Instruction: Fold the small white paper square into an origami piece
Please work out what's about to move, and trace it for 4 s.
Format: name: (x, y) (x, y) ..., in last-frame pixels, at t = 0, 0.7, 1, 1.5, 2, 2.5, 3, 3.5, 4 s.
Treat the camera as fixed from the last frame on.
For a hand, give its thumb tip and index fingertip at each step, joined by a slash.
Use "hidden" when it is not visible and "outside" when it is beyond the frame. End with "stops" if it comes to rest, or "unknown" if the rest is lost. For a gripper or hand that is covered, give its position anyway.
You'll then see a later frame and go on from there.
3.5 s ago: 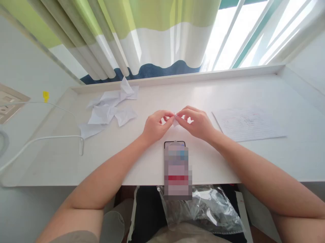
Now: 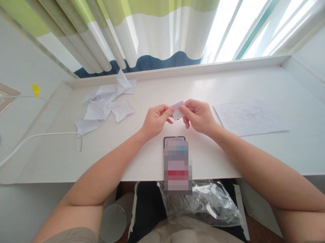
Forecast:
small white folded paper: (177, 110) (176, 109) (178, 111) (175, 110) (173, 116) (173, 118) (173, 120) (173, 121) (172, 118)
left hand: (179, 107)/(175, 116) (179, 108)/(171, 113) (175, 114)/(169, 111) (176, 125)/(180, 115) (169, 128)/(175, 121) (167, 129)/(175, 123) (169, 134)/(175, 124) (168, 134)/(175, 127) (169, 127)/(172, 127)
right hand: (178, 105)/(183, 114) (176, 105)/(180, 109) (177, 106)/(178, 112) (178, 111)/(170, 108) (176, 133)/(170, 115) (179, 134)/(171, 120) (180, 137)/(171, 123) (181, 136)/(172, 124) (176, 156)/(167, 122)

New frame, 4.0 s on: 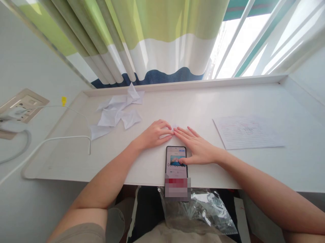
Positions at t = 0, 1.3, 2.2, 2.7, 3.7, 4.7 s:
left hand: (172, 137)/(174, 136) (172, 132)/(174, 127) (173, 128)/(173, 129) (177, 131)/(177, 125) (173, 130)/(176, 127) (174, 138)/(178, 131)
right hand: (176, 164)/(170, 132) (183, 135)/(179, 135) (181, 130)/(180, 130) (181, 131)/(181, 133) (180, 133)/(173, 130) (183, 131)/(179, 128)

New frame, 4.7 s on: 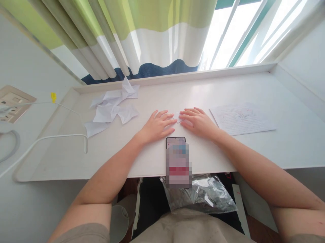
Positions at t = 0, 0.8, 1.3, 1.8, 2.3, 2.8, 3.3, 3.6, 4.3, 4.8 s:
left hand: (173, 129)/(176, 123) (176, 124)/(177, 124) (174, 123)/(178, 120) (174, 123)/(175, 123) (174, 124)/(174, 125) stops
right hand: (182, 122)/(177, 120) (178, 127)/(178, 127) (180, 122)/(178, 121) (181, 124)/(182, 126) (181, 124)/(181, 127) (181, 135)/(173, 126) (179, 146)/(171, 125) (178, 150)/(171, 124) (178, 147)/(170, 123) (178, 150)/(170, 123)

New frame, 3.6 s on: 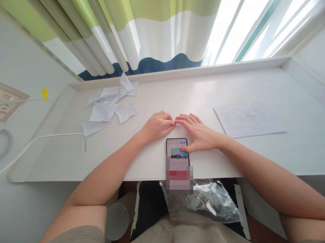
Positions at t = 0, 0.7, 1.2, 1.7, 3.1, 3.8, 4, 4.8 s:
left hand: (175, 126)/(175, 128) (174, 125)/(175, 127) (174, 125)/(175, 127) (174, 126)/(174, 127) (175, 124)/(173, 122) (173, 121)/(175, 124) (172, 119)/(174, 121) (174, 123)/(172, 127)
right hand: (179, 151)/(171, 124) (179, 149)/(170, 123) (179, 152)/(170, 123) (184, 130)/(176, 124) (181, 125)/(178, 121) (182, 125)/(178, 122) (183, 125)/(178, 123) (181, 122)/(180, 125)

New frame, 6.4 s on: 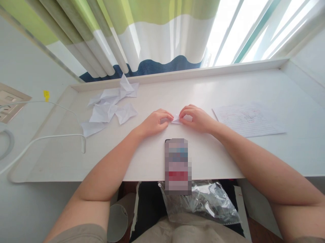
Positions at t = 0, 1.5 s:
left hand: (167, 122)/(174, 123) (173, 122)/(171, 126)

